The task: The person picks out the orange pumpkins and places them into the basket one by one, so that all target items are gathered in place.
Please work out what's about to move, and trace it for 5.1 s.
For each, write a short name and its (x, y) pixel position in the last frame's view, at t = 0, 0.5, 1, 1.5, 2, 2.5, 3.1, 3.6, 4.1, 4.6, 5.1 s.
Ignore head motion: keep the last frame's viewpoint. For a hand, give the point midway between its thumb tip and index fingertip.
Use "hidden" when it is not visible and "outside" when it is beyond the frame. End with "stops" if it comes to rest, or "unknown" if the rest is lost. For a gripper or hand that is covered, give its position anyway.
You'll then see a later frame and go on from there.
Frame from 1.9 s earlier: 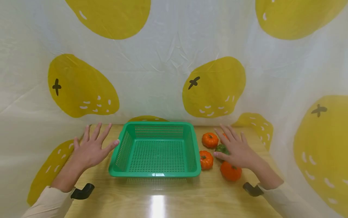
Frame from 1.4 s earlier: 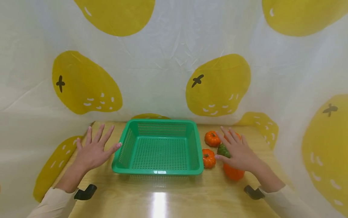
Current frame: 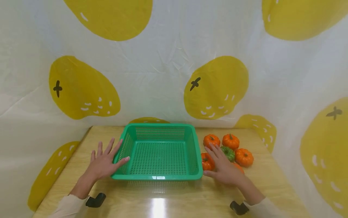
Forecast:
small orange pumpkin: (206, 162) (206, 162) (205, 161) (207, 159) (212, 155) (213, 148) (208, 144) (205, 143) (201, 141) (196, 141) (193, 140)
right hand: (207, 160) (207, 159) (207, 160) (209, 158) (215, 154) (215, 147) (211, 143) (207, 142) (202, 141) (198, 141) (195, 139)

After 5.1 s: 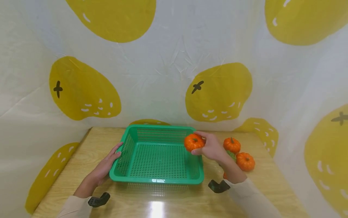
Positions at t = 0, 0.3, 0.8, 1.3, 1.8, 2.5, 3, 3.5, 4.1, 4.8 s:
small orange pumpkin: (194, 143) (191, 143) (188, 141) (184, 141) (180, 140) (175, 140) (172, 140) (169, 140) (167, 139) (164, 139)
right hand: (196, 143) (194, 142) (190, 141) (186, 141) (182, 140) (177, 140) (173, 140) (171, 140) (169, 139) (166, 140)

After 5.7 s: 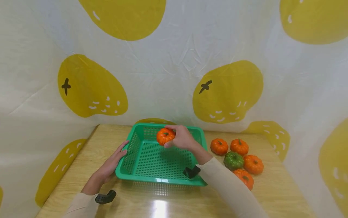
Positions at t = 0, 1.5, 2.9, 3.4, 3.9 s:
small orange pumpkin: (166, 137) (158, 137) (153, 139) stops
right hand: (167, 137) (159, 138) (155, 140) stops

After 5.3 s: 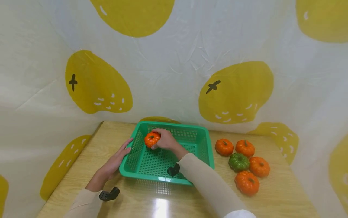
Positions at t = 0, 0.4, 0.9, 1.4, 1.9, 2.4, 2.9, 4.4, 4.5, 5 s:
right hand: (154, 140) (154, 141) (154, 142) (154, 142) (154, 143) (157, 142) (161, 134) (199, 124) (201, 125) (209, 127)

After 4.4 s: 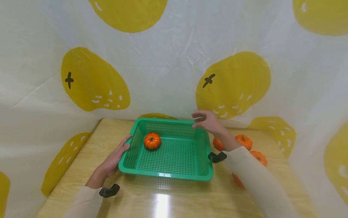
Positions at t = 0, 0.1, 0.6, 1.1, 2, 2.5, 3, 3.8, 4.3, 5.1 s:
small orange pumpkin: (219, 144) (219, 144) (219, 144) (219, 144) (219, 144) (219, 144) (221, 142) (221, 141) (221, 136) (220, 134)
right hand: (196, 121) (198, 121) (206, 123) (214, 126) (226, 131) (231, 136) (228, 139) (226, 140) (227, 135) (227, 132)

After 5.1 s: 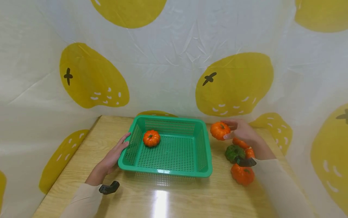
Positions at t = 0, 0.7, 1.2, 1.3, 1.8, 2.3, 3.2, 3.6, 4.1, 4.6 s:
small orange pumpkin: (220, 131) (216, 130) (212, 130) (211, 129) (206, 129) (202, 130) (197, 130) (194, 131) (189, 133) (185, 132)
right hand: (226, 129) (223, 128) (218, 128) (217, 128) (212, 128) (208, 129) (203, 129) (200, 130) (195, 132) (191, 132)

